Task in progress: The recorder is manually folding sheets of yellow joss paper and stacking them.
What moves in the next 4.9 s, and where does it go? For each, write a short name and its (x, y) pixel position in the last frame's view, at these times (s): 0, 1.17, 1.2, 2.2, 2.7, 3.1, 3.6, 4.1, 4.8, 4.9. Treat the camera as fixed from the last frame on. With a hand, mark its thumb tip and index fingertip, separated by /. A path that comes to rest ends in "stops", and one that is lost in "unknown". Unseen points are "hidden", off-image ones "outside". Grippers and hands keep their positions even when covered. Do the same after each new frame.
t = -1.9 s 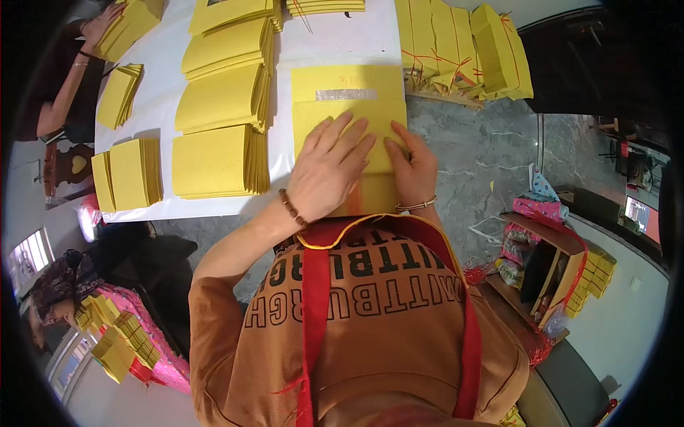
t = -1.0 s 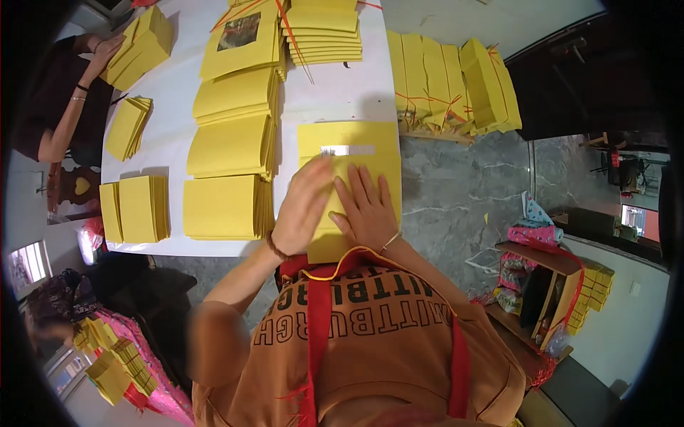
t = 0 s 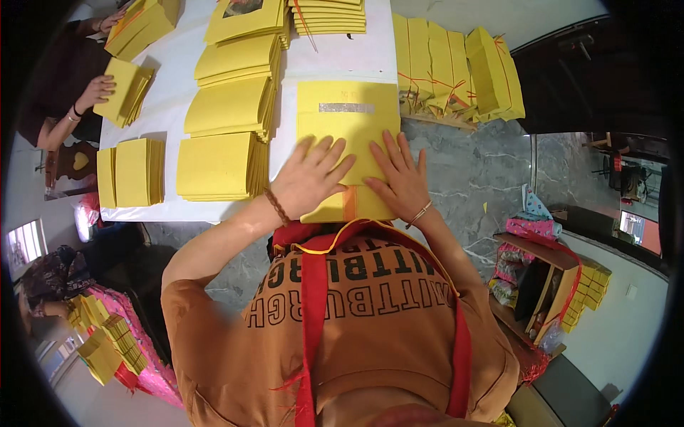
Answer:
yellow joss paper with silver foil: (348, 149) outside outside outside stops
left hand: (341, 186)/(353, 151) (354, 177)/(364, 146) (354, 177)/(364, 147) (355, 175)/(363, 146) (330, 205)/(333, 182) (326, 204)/(326, 196) (318, 187)/(317, 188) (316, 185)/(317, 189) (315, 182)/(316, 187) (314, 177)/(317, 181)
right hand: (366, 180)/(373, 144) outside outside (381, 117)/(371, 94) (378, 161)/(374, 154) (382, 158)/(375, 154) (393, 150)/(376, 154) (405, 150)/(378, 155) (397, 155)/(378, 151) (385, 167)/(376, 154)

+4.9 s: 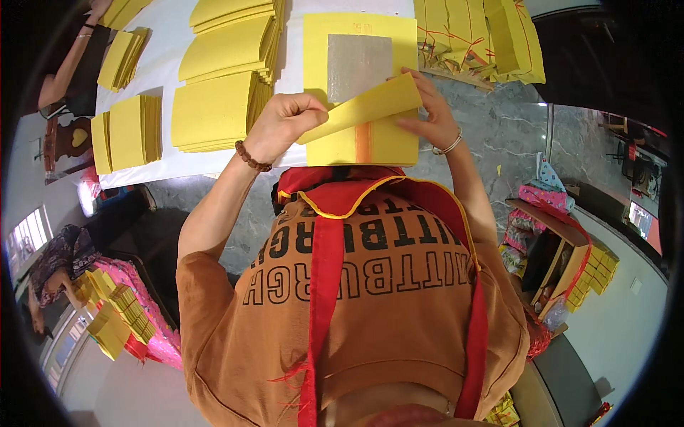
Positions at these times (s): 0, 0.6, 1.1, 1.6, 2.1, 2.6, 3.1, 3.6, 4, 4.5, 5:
yellow joss paper with silver foil: (360, 77) (362, 104) (363, 90) (361, 91) (362, 89) (360, 93) (360, 91) (361, 89) (375, 62) outside outside
left hand: (324, 116)/(327, 123) (311, 133)/(322, 115) (318, 100)/(300, 115) (319, 95)/(305, 102) (377, 113)/(382, 74) (371, 112)/(382, 78) (356, 135)/(357, 83) (359, 134)/(369, 93) (361, 86)/(379, 46) (372, 101)/(381, 65) (373, 104)/(387, 73)
right hand: (403, 110)/(394, 96) (409, 133)/(399, 120) (403, 105)/(406, 83) (398, 109)/(404, 84) (398, 106)/(405, 83) (347, 123)/(353, 80) (340, 129)/(346, 86) (380, 117)/(387, 80) (450, 68)/(433, 53) outside outside

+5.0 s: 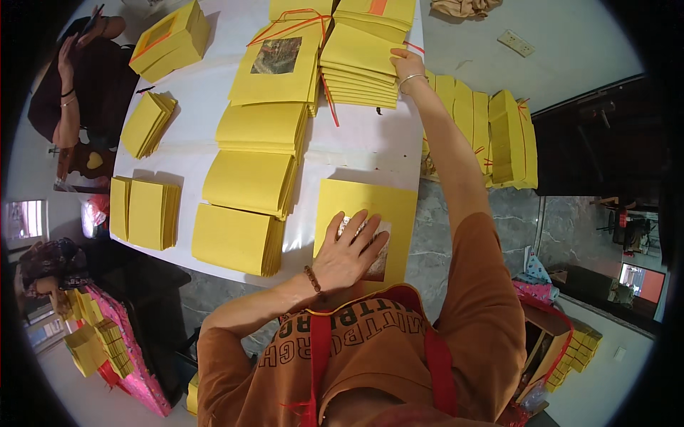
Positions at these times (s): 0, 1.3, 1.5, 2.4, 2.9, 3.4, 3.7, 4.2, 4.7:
left hand: (369, 257)/(385, 233) (372, 256)/(384, 234) (373, 257)/(384, 234) (374, 256)/(384, 234) (373, 258)/(386, 233) (372, 257)/(385, 232) (387, 167)/(395, 136) (343, 80)/(347, 64) (335, 88)/(339, 67)
right hand: (388, 58)/(389, 51) (370, 72)/(359, 53) (374, 71)/(365, 53) (368, 78)/(356, 53) (367, 77)/(348, 56) (371, 84)/(339, 80) (378, 86)/(351, 66) (404, 64)/(389, 72) (376, 62)/(368, 71)

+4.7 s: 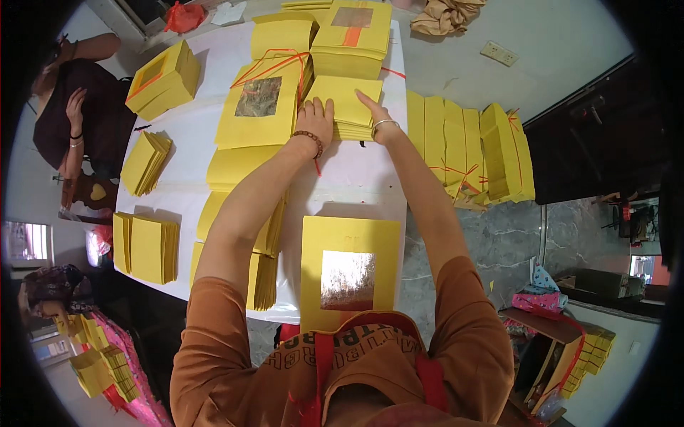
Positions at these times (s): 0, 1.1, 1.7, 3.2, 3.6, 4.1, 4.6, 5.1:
stack of folded yellow joss paper: (344, 107) (384, 142) (385, 146) (350, 112) (352, 105) (344, 102) (344, 103) (347, 99)
left hand: (322, 123)/(325, 101) (367, 143)/(343, 102) (363, 168)/(357, 128) (325, 108)/(320, 108) (362, 132)/(357, 96) (347, 127)/(348, 98) (347, 126)/(350, 103) (346, 117)/(343, 95)
right hand: (360, 94)/(354, 103) (397, 169)/(407, 135) (393, 174)/(408, 140) (368, 103)/(365, 110) (370, 96)/(367, 102) (360, 93)/(357, 100) (363, 98)/(369, 86) (353, 108)/(355, 94)

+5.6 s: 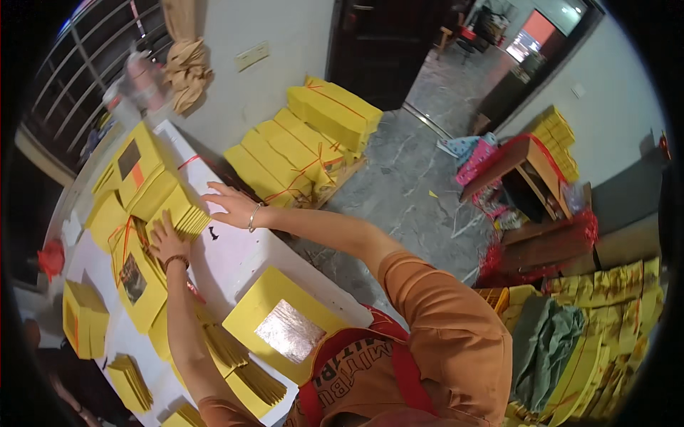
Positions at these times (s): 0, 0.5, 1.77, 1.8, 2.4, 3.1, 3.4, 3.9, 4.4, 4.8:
left hand: (185, 239)/(164, 210) (206, 282)/(189, 262) (322, 380)/(307, 366) (322, 380)/(308, 366) (325, 382)/(311, 364) (323, 380)/(308, 365) (313, 378)/(307, 372) (297, 368)/(298, 366) (293, 366)/(297, 365) (297, 371)/(298, 369)
right hand: (215, 219)/(203, 196) (281, 245)/(267, 229) (322, 316)/(315, 317) (322, 316)/(314, 317) (327, 298)/(309, 275) (343, 311)/(323, 304) (345, 304)/(332, 316) (346, 304)/(330, 312) (340, 319)/(328, 309) (339, 319)/(323, 294)

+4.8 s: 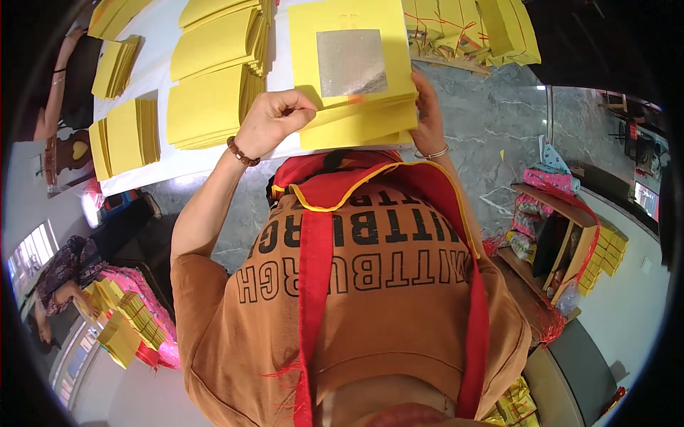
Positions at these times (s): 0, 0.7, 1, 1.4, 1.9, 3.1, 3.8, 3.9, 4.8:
left hand: (309, 114)/(311, 116) (354, 149)/(350, 112) (355, 146)/(353, 108) (346, 129)/(348, 108) (320, 120)/(325, 85) (309, 80)/(300, 95) (356, 90)/(357, 48) (364, 99)/(364, 58) (350, 126)/(345, 71)
right hand: (397, 110)/(410, 74) (395, 109)/(405, 79) (395, 108)/(405, 79) (400, 119)/(412, 71) (391, 103)/(385, 90) (394, 85)/(399, 71) (393, 84)/(396, 71) (391, 83)/(395, 71) (342, 113)/(342, 80)

